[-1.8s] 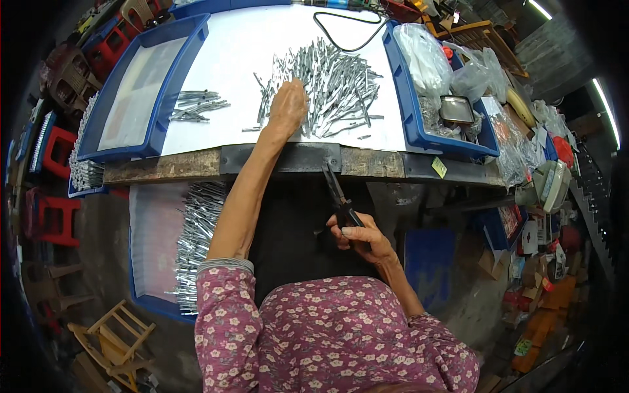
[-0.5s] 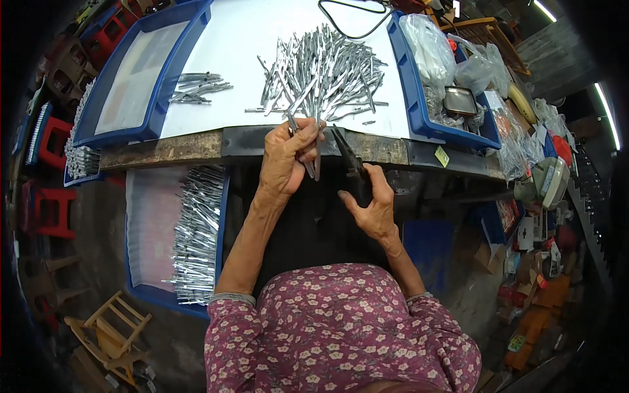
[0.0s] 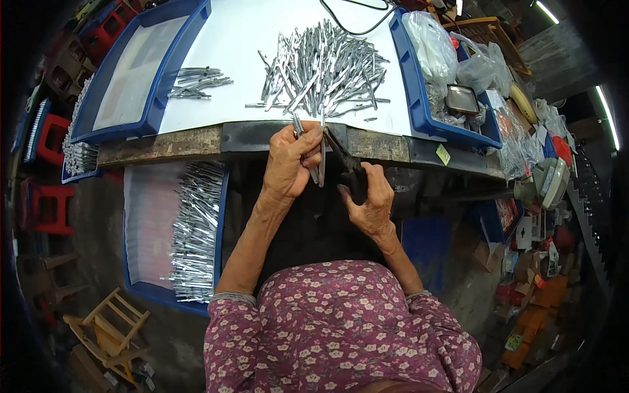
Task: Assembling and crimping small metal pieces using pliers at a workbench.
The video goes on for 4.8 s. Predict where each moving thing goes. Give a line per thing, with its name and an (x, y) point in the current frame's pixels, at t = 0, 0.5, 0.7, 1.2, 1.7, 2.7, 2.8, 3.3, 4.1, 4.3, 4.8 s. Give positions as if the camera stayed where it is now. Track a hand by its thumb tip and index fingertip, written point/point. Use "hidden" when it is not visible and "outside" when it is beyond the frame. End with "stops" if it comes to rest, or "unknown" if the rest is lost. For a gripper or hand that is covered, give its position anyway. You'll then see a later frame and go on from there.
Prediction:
black long-nose pliers: (351, 167) (356, 182) (359, 186) (347, 186) (342, 188) (356, 174) (358, 170) (364, 130) (383, 137) (368, 157) (359, 169)
bunch of thin metal strips: (311, 152) (330, 145) (339, 153) (295, 69) (295, 80) (298, 106) (299, 114) (308, 129) (306, 127) (304, 133) (311, 154)
left hand: (316, 126)/(323, 126) (327, 139)/(331, 132) (326, 150)/(341, 137) (299, 74)/(295, 77) (312, 89)/(300, 81) (312, 108)/(312, 104) (317, 117)/(314, 113) (332, 134)/(328, 128) (332, 131)/(328, 124) (326, 126)/(323, 122) (325, 138)/(328, 134)
right hand: (344, 186)/(360, 164) (356, 215)/(345, 196) (370, 217)/(347, 206) (351, 210)/(335, 202) (346, 211)/(335, 207) (353, 206)/(347, 190) (352, 201)/(349, 186) (354, 154)/(367, 134) (365, 160)/(380, 140) (354, 182)/(369, 159) (353, 188)/(369, 164)

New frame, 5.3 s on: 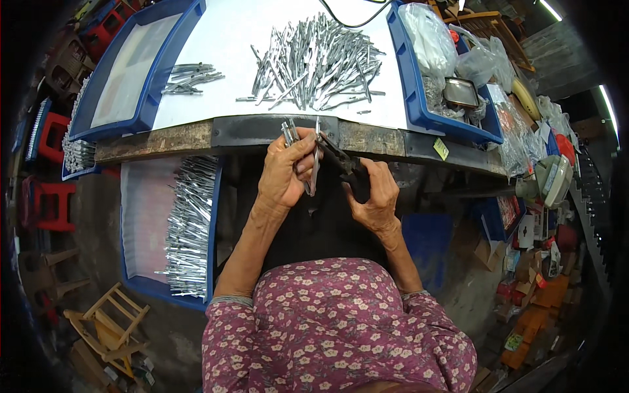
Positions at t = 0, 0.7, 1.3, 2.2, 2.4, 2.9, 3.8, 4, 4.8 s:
black long-nose pliers: (349, 167) (347, 183) (343, 195) (332, 199) (330, 203) (331, 206) (346, 174) (353, 160) (342, 171)
bunch of thin metal strips: (303, 155) (329, 170) (233, 51) hidden hidden hidden hidden hidden hidden
bunch of thin metal strips: hidden hidden hidden hidden hidden hidden (287, 113) (304, 134) (308, 159)
left hand: (308, 135)/(318, 135) (318, 160)/(327, 144) (222, 60)/(231, 55) (253, 71)/(253, 66) (263, 80)/(256, 71) (248, 85)/(248, 77) (287, 97)/(292, 99) (302, 125)/(309, 120) (302, 137)/(312, 138)
right hand: (349, 181)/(362, 160) (353, 224)/(343, 206) (350, 218)/(334, 208) (335, 223)/(325, 213) (333, 227)/(324, 215) (333, 231)/(325, 220) (335, 211)/(341, 185) (339, 191)/(353, 163) (341, 189)/(355, 166)

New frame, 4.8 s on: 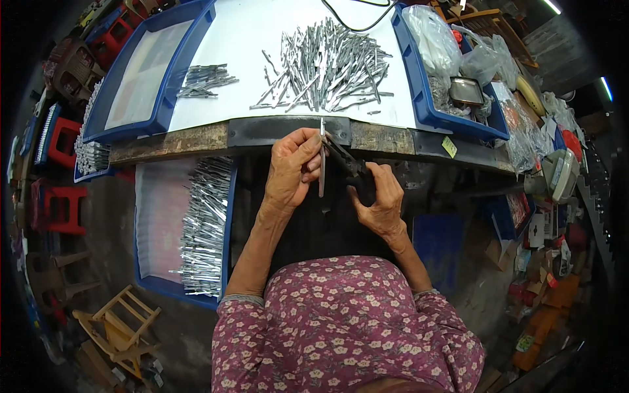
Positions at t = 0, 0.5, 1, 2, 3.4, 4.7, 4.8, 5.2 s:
black long-nose pliers: (355, 169) (355, 171) (354, 183) (342, 192) (355, 168) (364, 188) (367, 191) (356, 189)
bunch of thin metal strips: (322, 157) (320, 161) (328, 156) hidden (301, 105) (342, 148) (348, 157) (274, 78)
left hand: (317, 135)/(326, 137) (315, 139)/(325, 141) (327, 147)/(326, 142) (274, 82)/(269, 83) (310, 101)/(314, 104) (332, 148)/(336, 138) (334, 152)/(343, 142) (281, 79)/(285, 90)
right hand: (354, 187)/(368, 164) (354, 189)/(367, 167) (349, 216)/(352, 192) (341, 218)/(336, 207) (343, 201)/(354, 175) (364, 220)/(356, 205) (370, 220)/(357, 209) (357, 215)/(348, 205)

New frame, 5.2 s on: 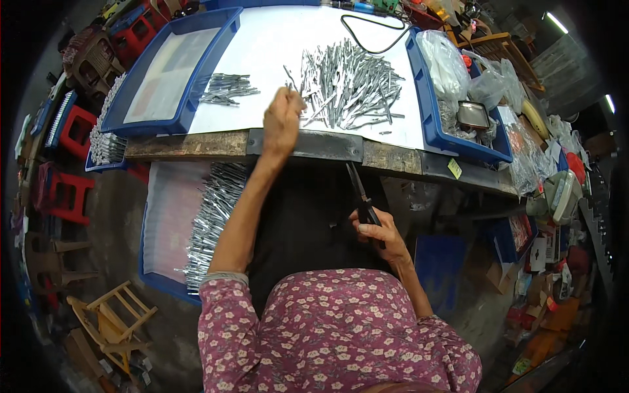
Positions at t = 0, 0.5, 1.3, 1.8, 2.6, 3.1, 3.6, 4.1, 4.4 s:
black long-nose pliers: (364, 204) (354, 211) (384, 163) (375, 144) (379, 176) (373, 184) (370, 200) (366, 196) (361, 204)
bunch of thin metal strips: (294, 93) (301, 90) (319, 136) (329, 144) (323, 159) (328, 171) (342, 172) (336, 132) (315, 85)
left hand: (300, 95)/(303, 106) (297, 96)/(292, 96) (342, 134)/(344, 127) (353, 145)/(355, 142) (336, 141)/(343, 141) (336, 153)/(344, 152) (346, 157)/(344, 156) (332, 131)/(330, 128) (321, 89)/(312, 91)
right hand: (364, 228)/(355, 219) (352, 233)/(347, 226) (372, 188)/(382, 172) (374, 165)/(386, 144) (373, 192)/(387, 171) (375, 198)/(387, 180) (363, 229)/(364, 212) (369, 220)/(357, 213) (361, 225)/(352, 219)

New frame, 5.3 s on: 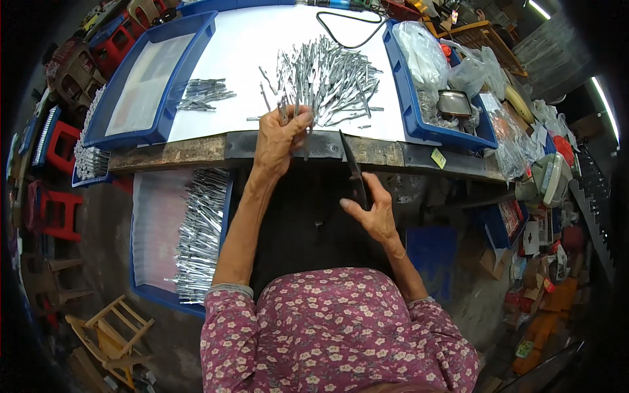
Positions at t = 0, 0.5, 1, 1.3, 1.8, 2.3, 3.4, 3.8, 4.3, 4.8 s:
black long-nose pliers: (356, 176) (348, 173) (354, 186) (361, 197) (356, 195) (345, 202) (351, 179) (355, 190) (350, 191) (340, 199)
bunch of thin metal strips: (294, 124) (301, 160) (323, 162) (344, 185) (285, 108) (283, 102) (307, 160) (330, 166) (329, 156) (256, 76)
left hand: (310, 114)/(311, 114) (311, 141)/(316, 137) (326, 150)/(323, 148) (327, 165)/(334, 156) (289, 109)/(288, 111) (277, 115)/(280, 111) (319, 145)/(322, 141) (324, 153)/(323, 144) (314, 150)/(322, 139) (261, 82)/(250, 87)
right hand: (343, 203)/(354, 181) (344, 190)/(359, 170) (348, 219)/(350, 204) (363, 224)/(354, 217) (358, 214)/(345, 209) (346, 222)/(337, 218) (346, 196)/(364, 177) (348, 219)/(352, 206) (355, 210)/(339, 206) (341, 223)/(334, 217)

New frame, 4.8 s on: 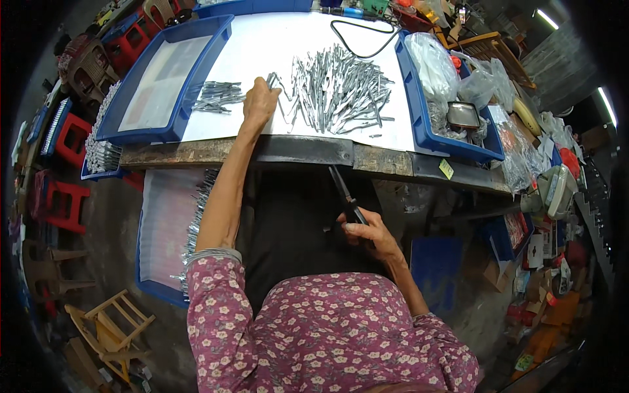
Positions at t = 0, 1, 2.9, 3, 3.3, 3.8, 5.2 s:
black long-nose pliers: (350, 205) (358, 186) (344, 211) (343, 212) (340, 218) (356, 201) (358, 187)
bunch of thin metal strips: (271, 82) (303, 147) (265, 73) (265, 72) (280, 70) (276, 85) (313, 165)
left hand: (276, 88)/(265, 92) (317, 127)/(319, 127) (273, 80)/(268, 84) (273, 80)/(266, 83) (278, 84)/(273, 79) (292, 96)/(290, 94) (331, 161)/(331, 152)
right hand: (349, 229)/(343, 222) (346, 208)/(362, 186) (348, 231)/(340, 228) (347, 232)/(339, 229) (343, 238)/(337, 233) (350, 225)/(350, 211) (355, 201)/(369, 182)

